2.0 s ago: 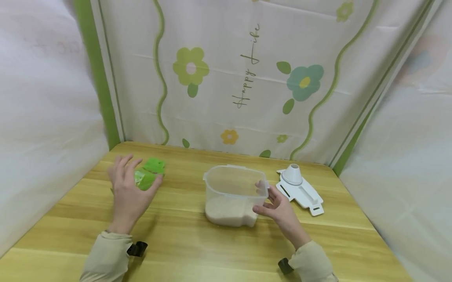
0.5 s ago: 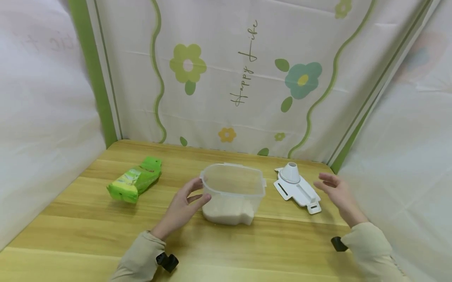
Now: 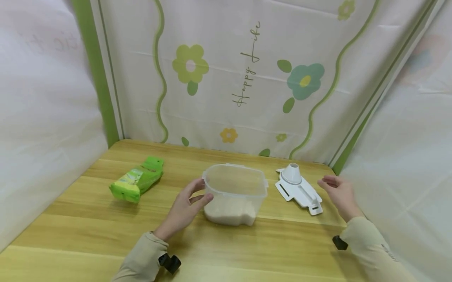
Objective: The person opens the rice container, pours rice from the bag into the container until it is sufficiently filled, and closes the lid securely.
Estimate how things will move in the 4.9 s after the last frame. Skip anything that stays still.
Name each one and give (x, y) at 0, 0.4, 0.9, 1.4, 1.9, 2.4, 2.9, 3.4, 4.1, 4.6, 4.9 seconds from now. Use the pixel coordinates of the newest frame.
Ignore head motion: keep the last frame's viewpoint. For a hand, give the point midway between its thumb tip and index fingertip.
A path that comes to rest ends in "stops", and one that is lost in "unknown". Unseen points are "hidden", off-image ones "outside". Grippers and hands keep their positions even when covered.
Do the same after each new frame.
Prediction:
white container lid with cone-shaped cup: (299, 188) (299, 188) (298, 188) (297, 187) (296, 187) (295, 185) (298, 178) (299, 170) (291, 163) (277, 161) (270, 163)
right hand: (323, 179) (315, 184) (306, 187) (305, 187) (306, 186) (307, 185) (311, 179) (313, 172) (305, 163) (290, 161) (285, 161)

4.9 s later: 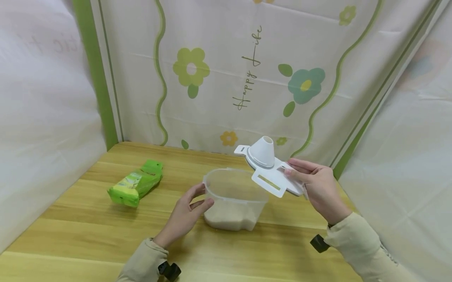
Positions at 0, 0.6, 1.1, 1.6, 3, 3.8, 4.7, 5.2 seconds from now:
white container lid with cone-shaped cup: (272, 168) (251, 177) (237, 181) stops
right hand: (286, 166) (266, 172) (251, 173) (248, 175) (246, 177) (247, 177) (251, 177) (263, 182)

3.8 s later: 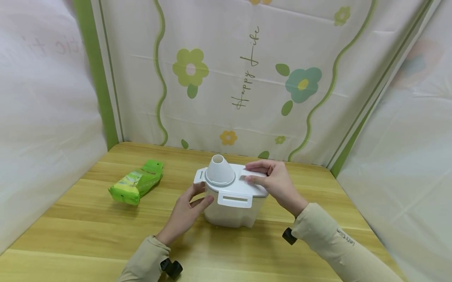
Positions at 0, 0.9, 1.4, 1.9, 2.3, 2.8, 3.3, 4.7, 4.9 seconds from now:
left hand: (210, 191) (209, 190) (207, 189) (203, 185) (195, 175) (202, 179) (205, 182) stops
right hand: (245, 174) (249, 174) (262, 179) stops

